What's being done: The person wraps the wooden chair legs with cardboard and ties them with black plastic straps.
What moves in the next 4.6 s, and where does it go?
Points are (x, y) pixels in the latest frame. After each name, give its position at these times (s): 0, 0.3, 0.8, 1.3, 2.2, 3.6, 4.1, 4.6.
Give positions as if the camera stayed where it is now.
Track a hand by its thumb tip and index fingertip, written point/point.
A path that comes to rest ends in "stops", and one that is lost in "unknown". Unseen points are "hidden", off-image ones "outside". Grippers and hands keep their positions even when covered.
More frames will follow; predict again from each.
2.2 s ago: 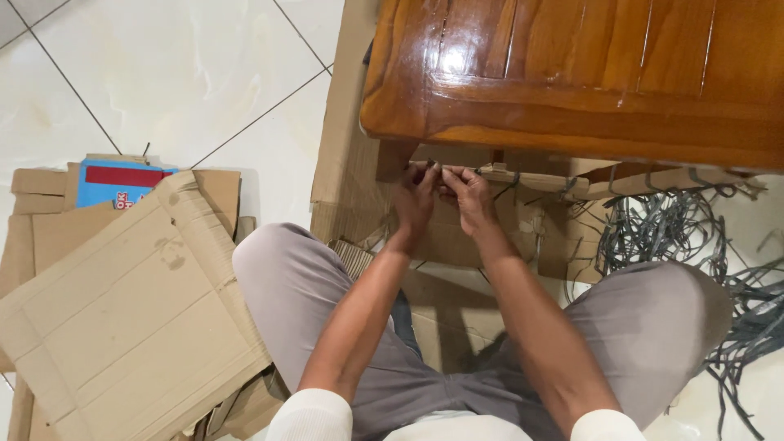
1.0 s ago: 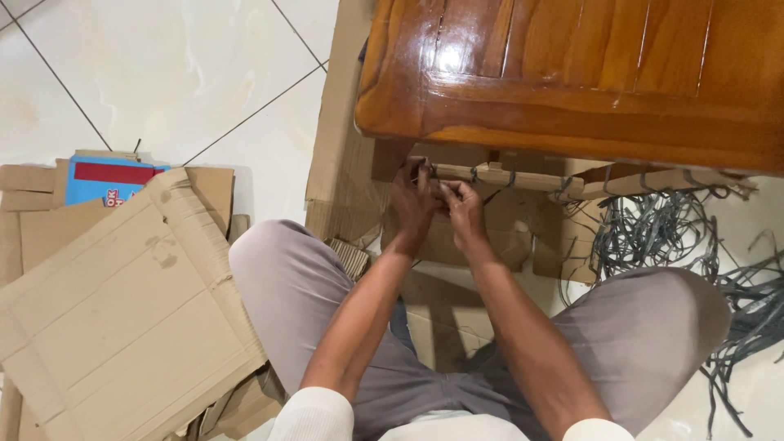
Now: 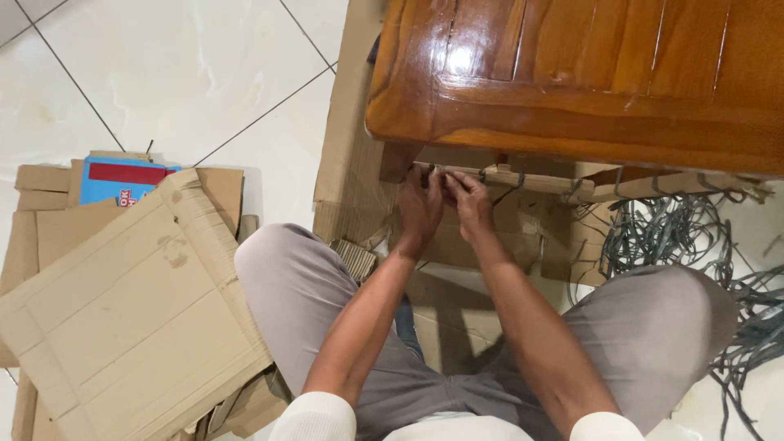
left hand: (435, 170)/(431, 174) (440, 170)/(437, 169) (437, 177)/(443, 161) (438, 176)/(437, 170) (436, 179)/(435, 168) (436, 173)/(433, 169) (437, 178)/(436, 168) (434, 178)/(433, 163)
right hand: (450, 176)/(442, 171) (446, 176)/(444, 170) (446, 175)/(448, 171) (445, 172)/(451, 171) (443, 175)/(445, 170) (444, 178)/(444, 181) (446, 192)/(447, 193) (442, 208)/(441, 210)

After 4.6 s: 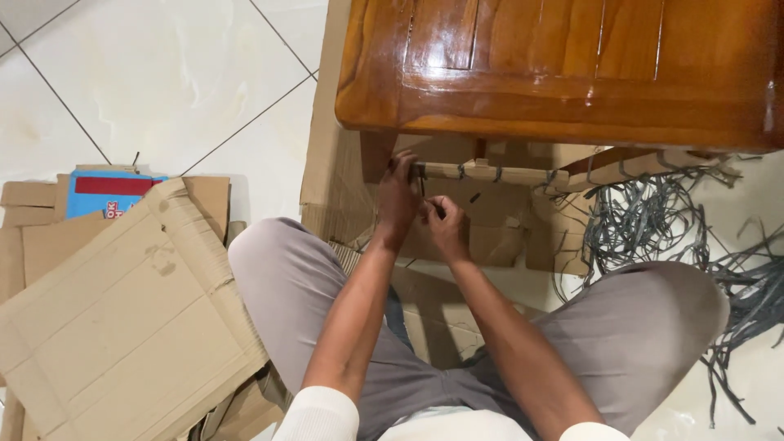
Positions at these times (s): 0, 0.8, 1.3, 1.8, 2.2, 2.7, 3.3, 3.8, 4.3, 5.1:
short black plastic strap: (421, 183) (405, 176) stops
tangled bunch of black straps: (639, 218) (639, 218) (639, 218) (639, 218) (657, 216) (654, 212) (683, 221) (720, 234) stops
left hand: (416, 173)/(415, 158) (429, 179)/(428, 171) (374, 155)/(352, 150) (524, 268)/(527, 237) (507, 287)/(512, 254) (503, 292)/(507, 251) (505, 299)/(504, 254) (513, 275)/(510, 248) (477, 186)/(477, 178) (254, 73)/(266, 33)
right hand: (426, 202)/(425, 204) (455, 204)/(453, 206) (695, 173)/(691, 177) (598, 230)/(610, 214) (557, 228)/(587, 197) (567, 275)/(583, 245) (636, 252)/(652, 237) (686, 182)/(684, 175) (721, 176)/(755, 139) (604, 159)/(703, 165)

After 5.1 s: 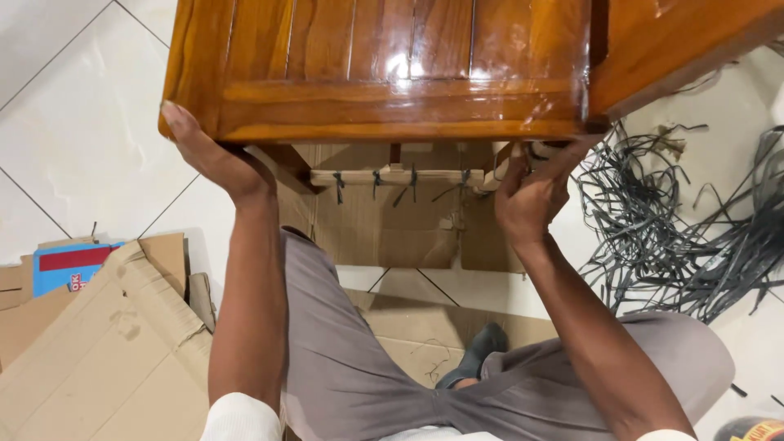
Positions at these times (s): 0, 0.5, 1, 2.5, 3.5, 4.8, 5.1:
varnished wooden chair: (398, 55) (398, 55) (460, 14) (543, 82) stops
curled cardboard sleeve: hidden hidden hidden hidden (302, 307) (288, 216) (391, 210)
large flat cardboard sheet: (404, 165) (404, 165) (417, 120) (429, 138) stops
left hand: (169, 123)/(179, 86) (204, 75)/(228, 41) (253, 110)/(299, 68) (423, 218)/(409, 199) (329, 281)/(322, 273) (284, 199)/(271, 191) (388, 221)/(388, 208)
right hand: (517, 151)/(592, 143) (555, 104)/(626, 86) (611, 52)/(677, 16) (464, 256)/(470, 252) (387, 267)/(382, 253) (390, 243)/(378, 224) (420, 236)/(412, 187)

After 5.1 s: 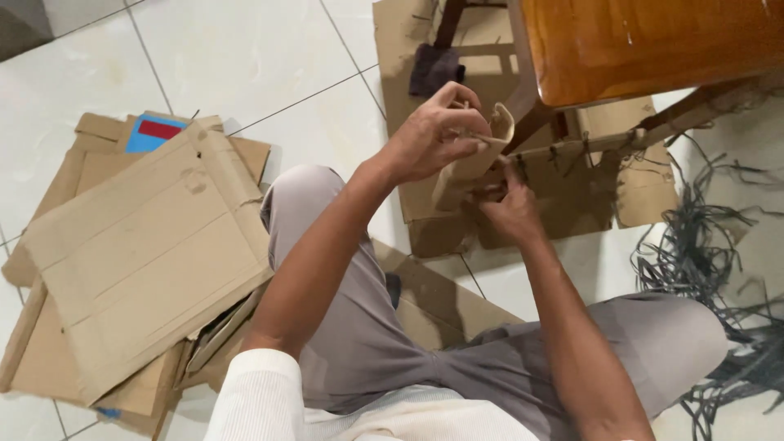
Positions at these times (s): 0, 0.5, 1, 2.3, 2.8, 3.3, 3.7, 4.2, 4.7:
curled cardboard sleeve: (474, 157) (509, 188) (515, 163) (515, 159) (513, 158) (516, 157) (516, 159) (510, 158) (493, 172)
left hand: (481, 149)/(487, 138) (524, 185)/(531, 166) (525, 153)/(521, 103) (508, 184)/(510, 130) (506, 188)/(509, 130) (521, 180)/(517, 139) (511, 175)/(528, 145) (517, 170)/(525, 145) (470, 154)/(475, 170)
right hand: (480, 199)/(489, 156) (501, 203)/(512, 178) (518, 185)/(543, 165) (509, 166)/(539, 156) (516, 170)/(537, 162) (512, 167)/(546, 148) (506, 167)/(525, 149) (500, 172)/(516, 155) (509, 201)/(559, 163)

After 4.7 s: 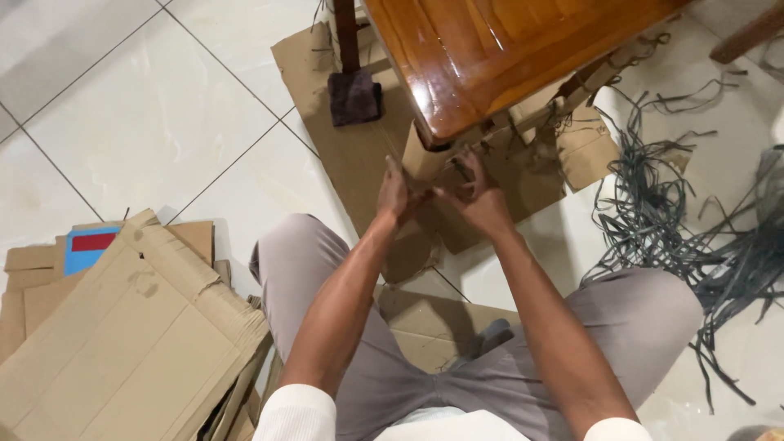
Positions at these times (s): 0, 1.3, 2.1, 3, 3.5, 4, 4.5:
black plastic strap: hidden (598, 255) (473, 234) (481, 227) (474, 220) (531, 224) (485, 162)
left hand: (393, 154)/(407, 166) (467, 269)/(471, 245) (468, 211)/(469, 212) (481, 246)/(481, 244) (473, 231)/(469, 232) (437, 179)/(408, 122) (454, 162)/(426, 127)
right hand: (438, 189)/(469, 139) (577, 259)/(591, 258) (478, 249)/(481, 245) (489, 213)/(483, 217) (481, 203)/(479, 205) (527, 160)/(522, 156) (481, 164)/(478, 154)

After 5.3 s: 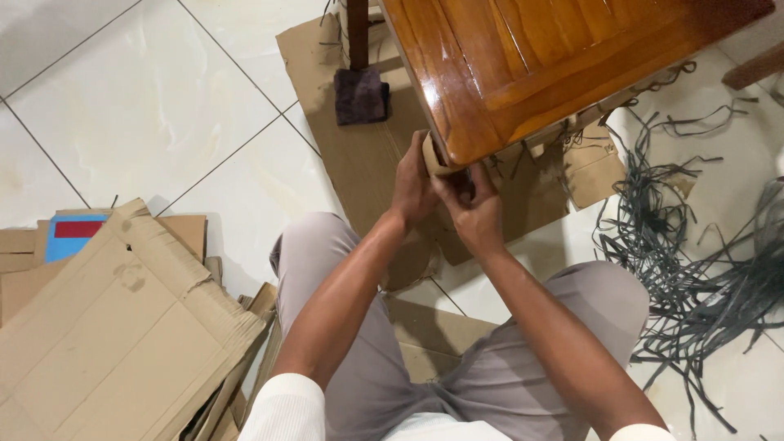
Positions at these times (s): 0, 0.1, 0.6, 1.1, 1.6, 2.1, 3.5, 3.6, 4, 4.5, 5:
black plastic strap: (463, 186) hidden hidden hidden (395, 148) (402, 163) (433, 170) stops
left hand: (462, 170)/(438, 136) (463, 173)/(442, 134) (454, 186)/(442, 133) (416, 129)/(435, 128) (411, 147)/(416, 145) (417, 163)/(420, 157) (420, 179)/(427, 173) (423, 179)/(423, 182) (425, 184)/(420, 178) (421, 185)/(420, 177) (403, 156)/(423, 164)
right hand: (441, 180)/(453, 158) (435, 179)/(454, 152) (434, 175)/(444, 156) (431, 171)/(441, 152) (429, 169)/(443, 148) (457, 174)/(458, 165) (443, 172)/(442, 169) (443, 173)/(441, 172) (445, 180)/(445, 178) stops

